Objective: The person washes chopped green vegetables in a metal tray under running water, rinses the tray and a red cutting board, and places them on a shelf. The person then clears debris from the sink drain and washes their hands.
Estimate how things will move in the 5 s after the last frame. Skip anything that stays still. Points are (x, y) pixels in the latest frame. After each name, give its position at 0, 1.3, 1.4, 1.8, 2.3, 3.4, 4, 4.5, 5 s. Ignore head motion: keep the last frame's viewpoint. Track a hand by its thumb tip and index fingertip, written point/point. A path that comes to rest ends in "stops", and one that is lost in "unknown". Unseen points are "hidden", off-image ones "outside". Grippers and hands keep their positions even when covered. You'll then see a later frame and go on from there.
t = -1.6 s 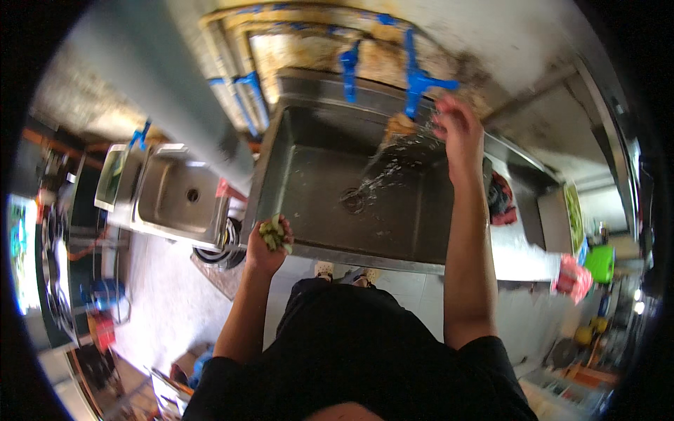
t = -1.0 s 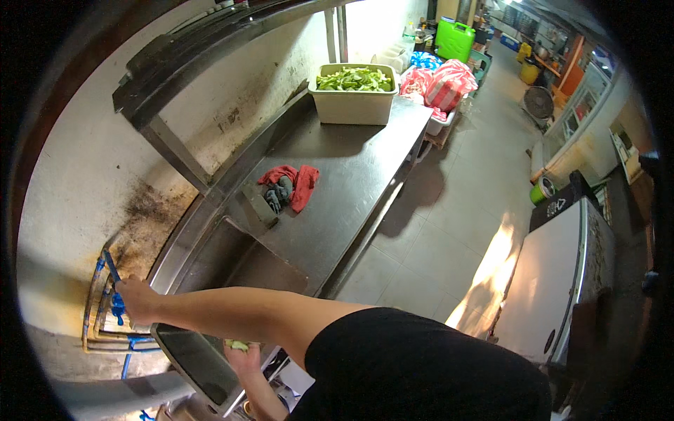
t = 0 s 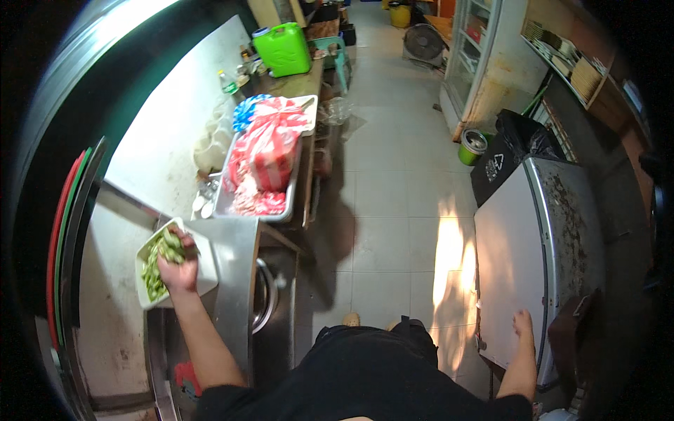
left hand: (163, 243)/(168, 231) (512, 290)/(506, 291) (495, 308)/(491, 308) (468, 306)/(469, 303) (430, 406)/(433, 401) outside outside outside outside
right hand: (511, 315)/(512, 314) (338, 291)/(336, 289) (336, 279)/(334, 276) (316, 321)/(312, 320) outside outside outside outside outside

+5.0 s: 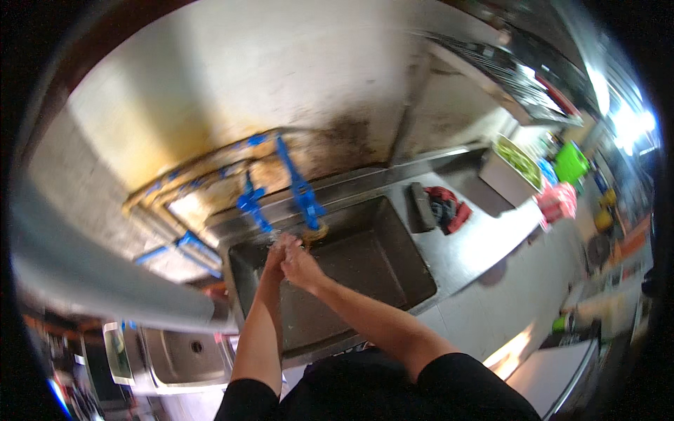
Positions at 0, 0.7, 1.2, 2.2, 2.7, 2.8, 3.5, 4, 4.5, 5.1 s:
left hand: (287, 240)/(291, 235) (266, 247)/(270, 243) (286, 266)/(290, 262) (432, 189)/(422, 183) (575, 217)/(578, 216) (588, 234)/(590, 234) (518, 252)/(517, 254) (583, 201)/(581, 201) (565, 216)/(562, 217) (590, 186)/(589, 187)
right hand: (276, 261)/(282, 237) (237, 216)/(234, 193) (242, 219)/(241, 203) (531, 380)/(530, 382) (524, 373)/(521, 376) (526, 379)/(523, 380) (584, 317)/(582, 320) (580, 278)/(578, 281) (593, 254)/(592, 257) (590, 249)/(589, 250)

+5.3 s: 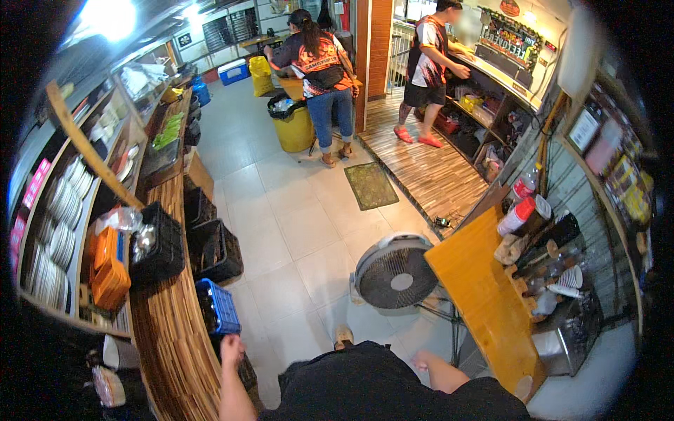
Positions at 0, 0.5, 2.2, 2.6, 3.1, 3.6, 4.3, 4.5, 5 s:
left hand: (237, 336)/(238, 339) (254, 303)/(253, 302) (388, 118)/(387, 119) (410, 110)/(411, 111) (421, 112)/(417, 118) (415, 109)/(414, 113) (448, 107)/(449, 112) (469, 112)/(470, 115) (472, 117)/(468, 120)
right hand: (408, 360)/(408, 364) (397, 245)/(400, 248) (395, 169)/(390, 174) (457, 167)/(453, 167) (471, 161)/(466, 165) (482, 127)/(473, 126) (503, 142)/(503, 147) (522, 149)/(517, 150) (519, 154)/(515, 158)

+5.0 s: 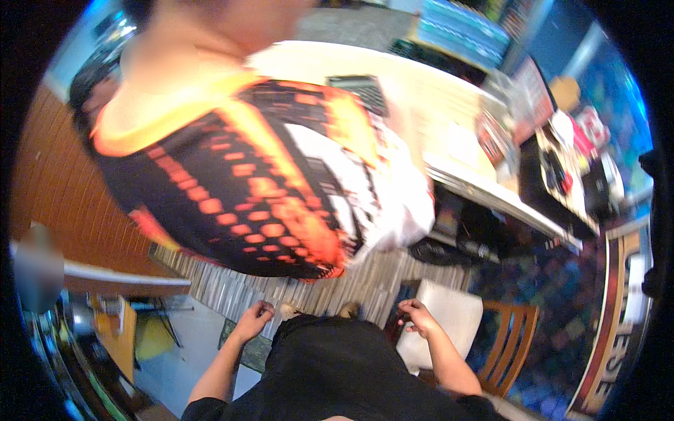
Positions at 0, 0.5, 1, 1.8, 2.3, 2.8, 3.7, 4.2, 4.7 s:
left hand: (274, 316)/(273, 314) (240, 331)/(240, 325) (218, 358)/(223, 352) (199, 306)/(201, 301) (203, 242)/(205, 238) (197, 226)/(200, 225) (203, 228)/(209, 226) (200, 223)/(204, 226) (202, 228)/(204, 229)
right hand: (402, 304)/(397, 310) (387, 302)/(390, 295) (308, 342)/(309, 334) (224, 274)/(232, 282) (211, 229)/(221, 233) (206, 221)/(209, 226) (203, 203)/(218, 209) (206, 200)/(214, 205) (207, 202)/(210, 204)

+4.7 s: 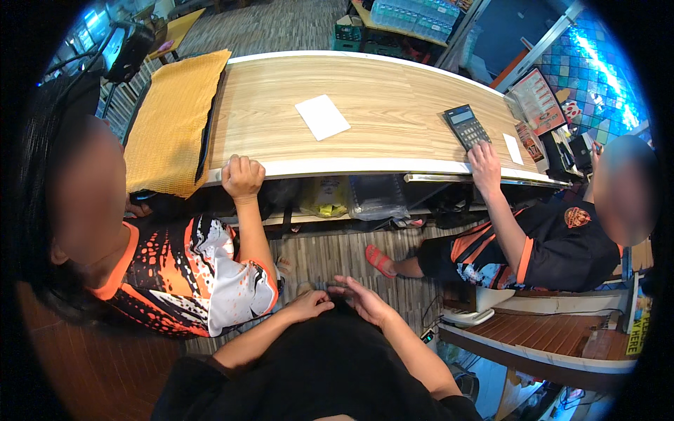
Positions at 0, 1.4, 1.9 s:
left hand: (332, 307)/(325, 305) (323, 309)/(312, 308) (334, 315)/(319, 312)
right hand: (350, 278)/(335, 278) (323, 287)/(317, 280) (337, 293)/(330, 283)

